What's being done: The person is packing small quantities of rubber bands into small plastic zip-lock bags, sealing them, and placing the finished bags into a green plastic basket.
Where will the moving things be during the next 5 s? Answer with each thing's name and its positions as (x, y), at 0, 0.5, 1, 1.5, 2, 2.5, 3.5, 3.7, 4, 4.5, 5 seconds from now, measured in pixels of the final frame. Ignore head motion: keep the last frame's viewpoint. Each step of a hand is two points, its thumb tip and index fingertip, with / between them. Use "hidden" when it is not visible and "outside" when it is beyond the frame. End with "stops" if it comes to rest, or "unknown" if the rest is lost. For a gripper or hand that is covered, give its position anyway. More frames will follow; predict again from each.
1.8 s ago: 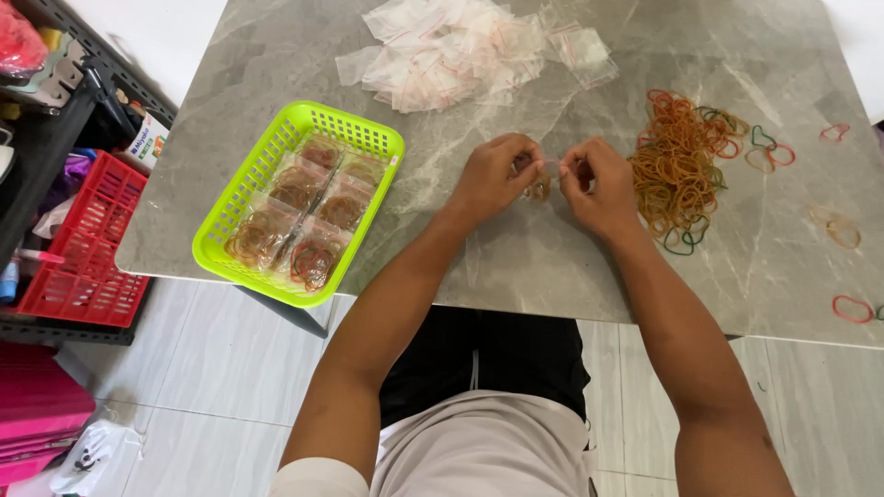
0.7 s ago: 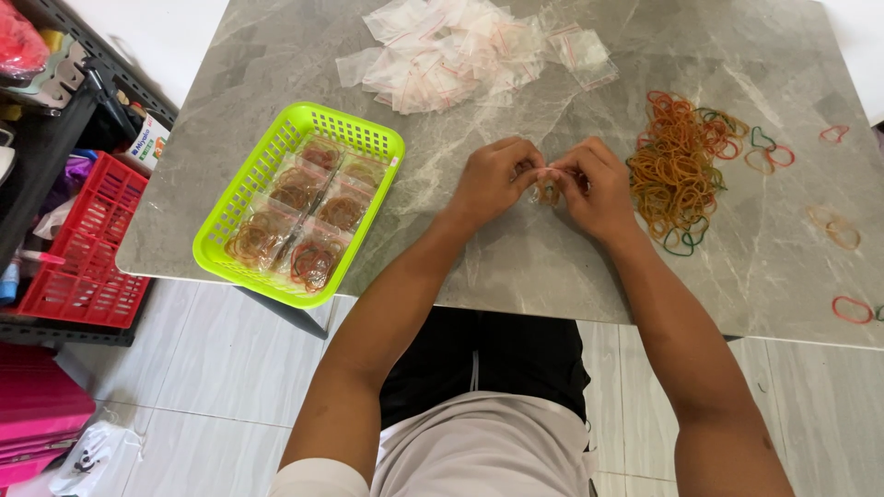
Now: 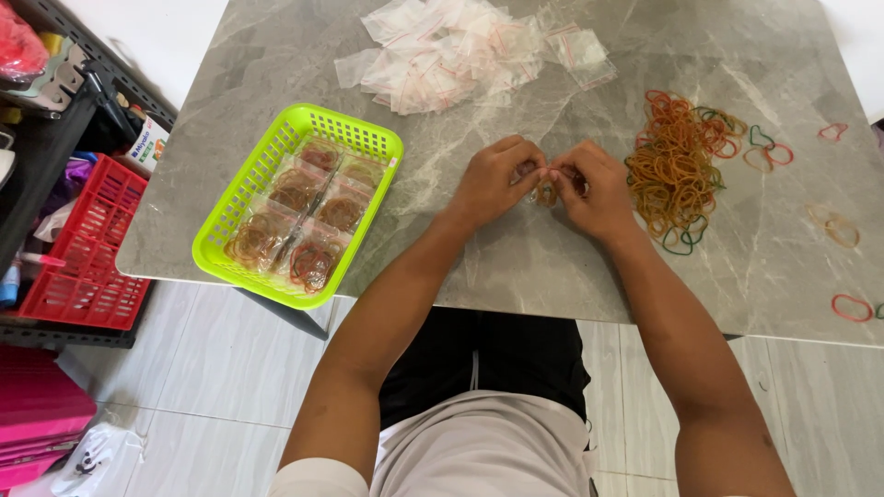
small zip-lock bag filled with rubber bands: (546, 188) (544, 184) (537, 178) (537, 171) (551, 167) (547, 181) (542, 175) (542, 177) (549, 173) stops
left hand: (544, 172)/(543, 167) (542, 167)/(541, 161) (533, 152)/(530, 150) (524, 145)/(521, 142) (544, 170)/(530, 143) (539, 169)/(533, 150) (542, 181)/(540, 151) (539, 178)/(541, 148) (540, 181)/(543, 149) (531, 166)/(534, 153) (528, 166)/(533, 146)
right hand: (549, 165)/(551, 167) (558, 160)/(560, 165) (563, 159)/(566, 162) (569, 156)/(571, 160) (579, 147)/(577, 152) (558, 162)/(558, 158) (552, 163)/(558, 164) (559, 160)/(563, 160) (568, 153)/(569, 157) stops

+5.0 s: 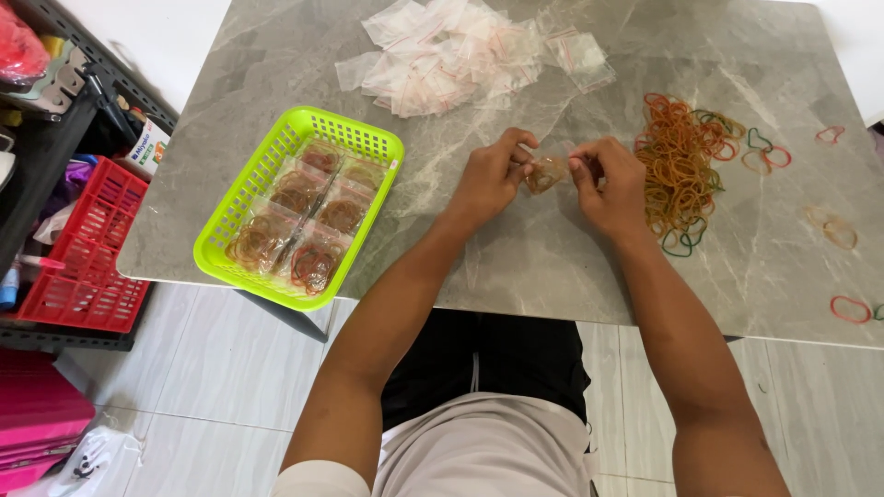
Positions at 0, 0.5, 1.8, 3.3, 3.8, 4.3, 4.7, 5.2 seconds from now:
small zip-lock bag filled with rubber bands: (546, 171) (547, 167) (543, 178) (535, 170) (536, 165) (532, 177) (535, 190) (537, 183)
left hand: (530, 168)/(535, 148) (527, 151)/(524, 138) (543, 166)/(540, 150) (534, 152)/(530, 147) (533, 149)/(528, 144) (533, 152)/(530, 146) (545, 169)/(539, 154) (539, 175)/(536, 155)
right hand: (569, 155)/(572, 159) (571, 154)/(576, 157) (555, 162)/(560, 162) (555, 163)/(565, 169) (554, 164)/(563, 172) (552, 166)/(560, 167) (553, 168)/(555, 168) (550, 171)/(560, 161)

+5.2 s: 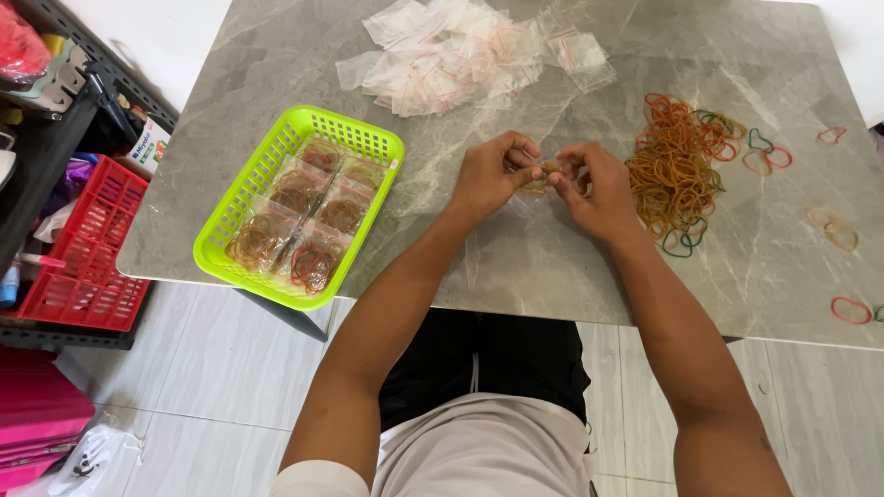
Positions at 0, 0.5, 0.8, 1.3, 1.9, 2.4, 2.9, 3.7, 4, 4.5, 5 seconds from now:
small zip-lock bag filled with rubber bands: (537, 182) (546, 176) (542, 178) (540, 178) (537, 180) (535, 182) (539, 169) (540, 164) (542, 164) (538, 167) (534, 163)
left hand: (539, 174)/(536, 154) (536, 169)/(534, 151) (534, 173)/(531, 148) (533, 170)/(533, 149) (533, 168)/(535, 151) (537, 161)/(533, 149) (527, 147)/(524, 137) (522, 139)/(518, 137) (527, 137)/(524, 136) (528, 135)/(514, 117) (537, 146)/(526, 96)
right hand: (550, 170)/(560, 161) (563, 160)/(572, 158) (552, 171)/(558, 161) (550, 170)/(558, 168) (550, 169)/(553, 170) (552, 169)/(555, 168) (560, 161)/(562, 161) (577, 147)/(575, 153) (565, 159)/(568, 145) (560, 160)/(561, 160) (545, 156)/(551, 155)

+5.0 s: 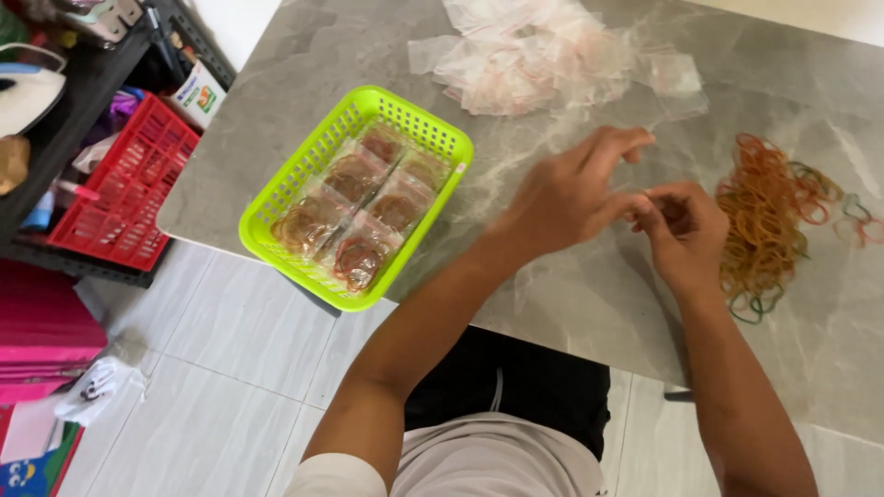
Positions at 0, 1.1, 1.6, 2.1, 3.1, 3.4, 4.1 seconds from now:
small zip-lock bag filled with rubber bands: (628, 210) (422, 210) (356, 201) (350, 201) (356, 138) (362, 152) (399, 173)
left hand: (648, 199)/(645, 138) (366, 240)/(316, 193) (288, 215)/(281, 200) (301, 226)/(275, 195) (272, 204)/(245, 154) (290, 188)/(258, 128) (347, 211)/(349, 165)
right hand: (638, 201)/(643, 199) (431, 214)/(430, 198) (344, 213)/(336, 175) (349, 190)/(345, 186) (365, 118)/(353, 112) (360, 131)/(353, 127) (398, 164)/(420, 168)

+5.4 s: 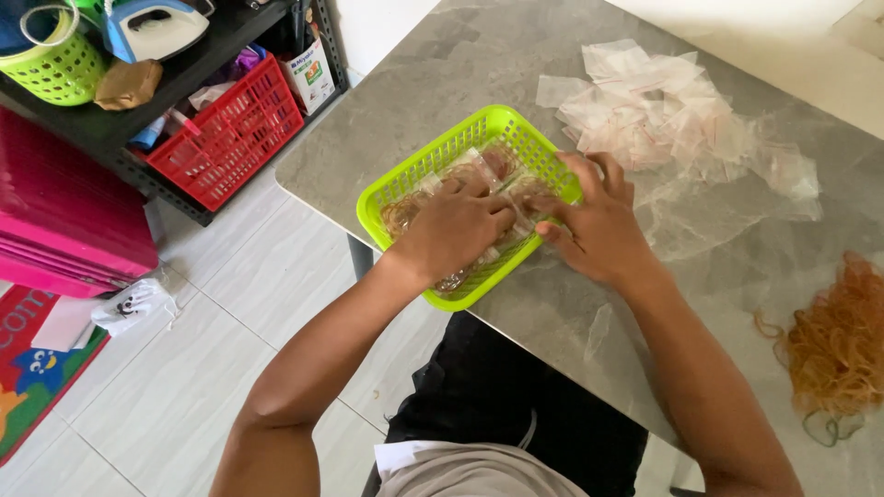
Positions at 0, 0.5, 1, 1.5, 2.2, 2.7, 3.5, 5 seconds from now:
left hand: (501, 227)/(501, 219) (503, 229)/(506, 212) (504, 232)/(521, 222) (581, 287)/(605, 260) (687, 363)/(728, 265) (716, 290)/(714, 207) (697, 189)/(700, 180) (810, 244)/(809, 244)
right hand: (533, 228)/(531, 202) (551, 230)/(542, 190) (667, 269)/(654, 226) (662, 272)/(668, 232) (665, 273)/(692, 231) (700, 275)/(736, 243) (711, 255)/(742, 230) (782, 262)/(807, 223)

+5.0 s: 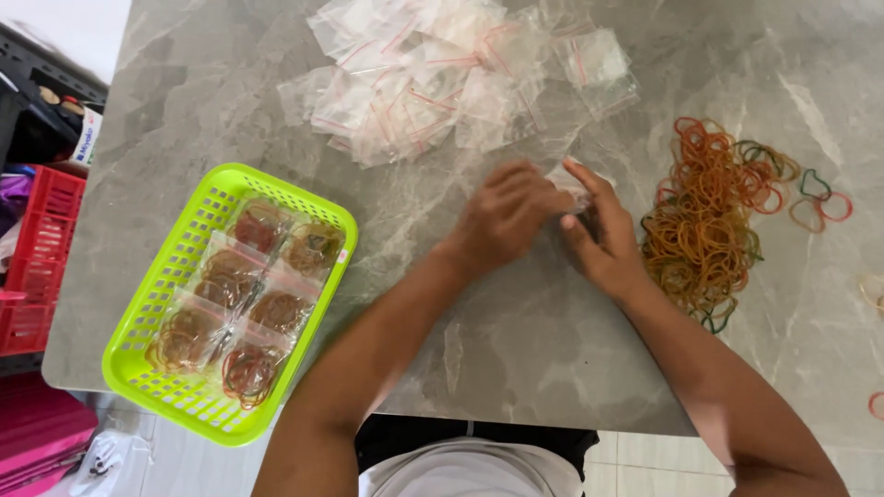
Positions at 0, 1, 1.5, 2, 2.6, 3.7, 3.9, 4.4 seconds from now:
empty clear zip-lock bag: (568, 188) (569, 199) (568, 204) (566, 202) (556, 203) (563, 201) (559, 202) (550, 194)
left hand: (566, 208)/(570, 202) (548, 180)/(555, 172) (551, 188)/(557, 183) (549, 188)/(540, 188) (561, 202)/(545, 194) (558, 208)/(572, 184) (557, 213)/(567, 189) (547, 195)/(553, 171)
right hand: (560, 225)/(571, 165) (560, 204)/(595, 159) (553, 214)/(584, 165) (557, 213)/(581, 169) (552, 210)/(555, 190) (552, 220)/(540, 207) (553, 219)/(540, 209) (561, 210)/(547, 201)

